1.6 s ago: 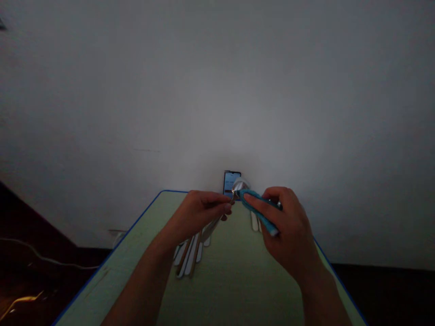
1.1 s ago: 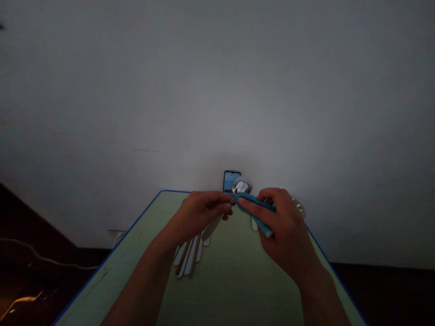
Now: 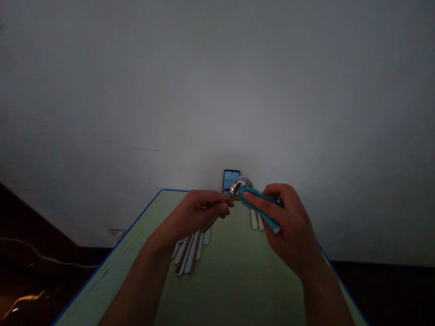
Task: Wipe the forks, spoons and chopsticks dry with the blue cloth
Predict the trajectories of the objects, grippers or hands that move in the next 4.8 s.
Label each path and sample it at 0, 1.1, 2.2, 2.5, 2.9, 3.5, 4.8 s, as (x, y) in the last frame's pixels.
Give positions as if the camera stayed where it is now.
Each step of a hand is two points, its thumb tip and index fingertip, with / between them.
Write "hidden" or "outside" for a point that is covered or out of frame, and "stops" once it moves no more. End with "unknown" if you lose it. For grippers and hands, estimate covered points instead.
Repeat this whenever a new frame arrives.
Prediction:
blue cloth: (261, 206) (265, 204) (264, 205) (257, 208) (252, 209) (253, 211) (249, 219)
left hand: (227, 207)/(232, 211) (228, 210)/(229, 216) (227, 197)/(230, 194) (231, 196)/(234, 191) (236, 199)/(240, 190) (237, 197)/(242, 191) (235, 192)/(236, 188)
right hand: (268, 214)/(246, 194) (269, 211)/(254, 188) (265, 210)/(253, 186) (259, 213)/(246, 189) (256, 215)/(242, 190) (258, 217)/(241, 194) (256, 224)/(234, 205)

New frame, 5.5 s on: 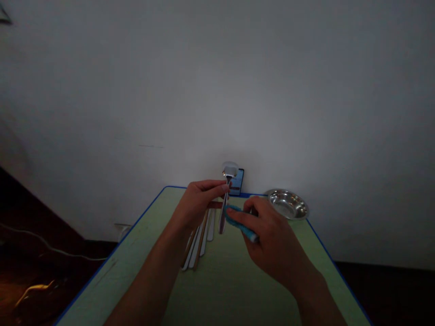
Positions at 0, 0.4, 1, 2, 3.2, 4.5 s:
blue cloth: (241, 224) (241, 225) (239, 228) (238, 235) (250, 211) (246, 218)
small steel spoon: (226, 196) (225, 194) (223, 190) (222, 187) (232, 202) (234, 201)
left hand: (230, 187)/(231, 185) (230, 186)/(230, 184) (228, 181)/(227, 181) (225, 177)/(224, 177) (236, 197)/(238, 192) (237, 195)/(240, 191)
right hand: (250, 230)/(227, 211) (250, 231)/(226, 212) (254, 237)/(225, 218) (251, 242)/(224, 231) (254, 215)/(241, 194) (256, 225)/(236, 202)

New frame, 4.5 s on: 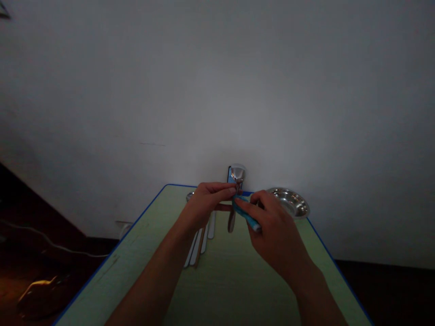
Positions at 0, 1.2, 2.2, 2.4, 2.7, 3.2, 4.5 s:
blue cloth: (247, 214) (242, 223) (238, 230) (237, 230) (231, 232) (241, 228) (294, 203)
small steel spoon: (235, 197) (232, 191) (228, 190) (227, 190) (222, 191) (220, 191) (238, 208)
left hand: (237, 190)/(240, 187) (236, 186)/(235, 183) (231, 185)/(230, 181) (229, 185)/(229, 181) (225, 187)/(225, 184) (224, 187)/(223, 183) (241, 202)/(240, 205)
right hand: (257, 221)/(236, 198) (256, 231)/(230, 216) (251, 237)/(227, 226) (250, 237)/(225, 227) (244, 237)/(223, 232) (253, 233)/(228, 222) (290, 193)/(286, 174)

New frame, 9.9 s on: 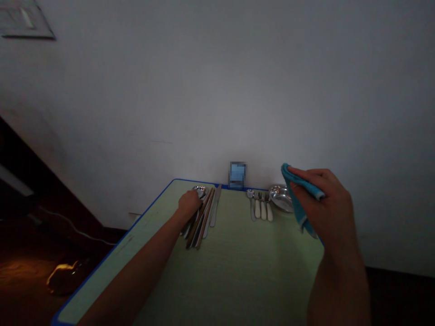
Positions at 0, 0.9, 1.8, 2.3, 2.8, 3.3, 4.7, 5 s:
blue cloth: (298, 195) (299, 193) (299, 195) (295, 193) (284, 189) (274, 192) (278, 193) (279, 193)
large steel spoon: hidden (189, 206) (209, 193) (226, 188) (244, 192) (251, 195) (245, 196) (244, 197)
left hand: (200, 200)/(196, 197) (199, 199)/(195, 196) (214, 184)/(213, 191) (233, 182)/(234, 184) (254, 185)/(251, 188) (260, 187)/(257, 189) (257, 190)/(255, 192) (256, 190)/(253, 194)
right hand: (293, 183)/(291, 168) (294, 182)/(291, 167) (294, 184)/(290, 168) (290, 186)/(284, 171) (281, 192)/(273, 178) (279, 197)/(265, 181) (281, 197)/(269, 182) (282, 196)/(270, 181)

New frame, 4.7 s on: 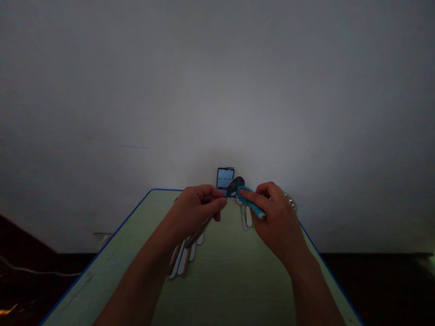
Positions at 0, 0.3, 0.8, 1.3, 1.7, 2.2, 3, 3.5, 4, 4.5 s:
right hand: (254, 206)/(242, 191) (255, 205)/(243, 190) (255, 204)/(245, 187) (252, 209)/(236, 193) (250, 213)/(233, 195) (251, 211)/(234, 195) (252, 207)/(240, 191) (252, 206)/(241, 190) stops

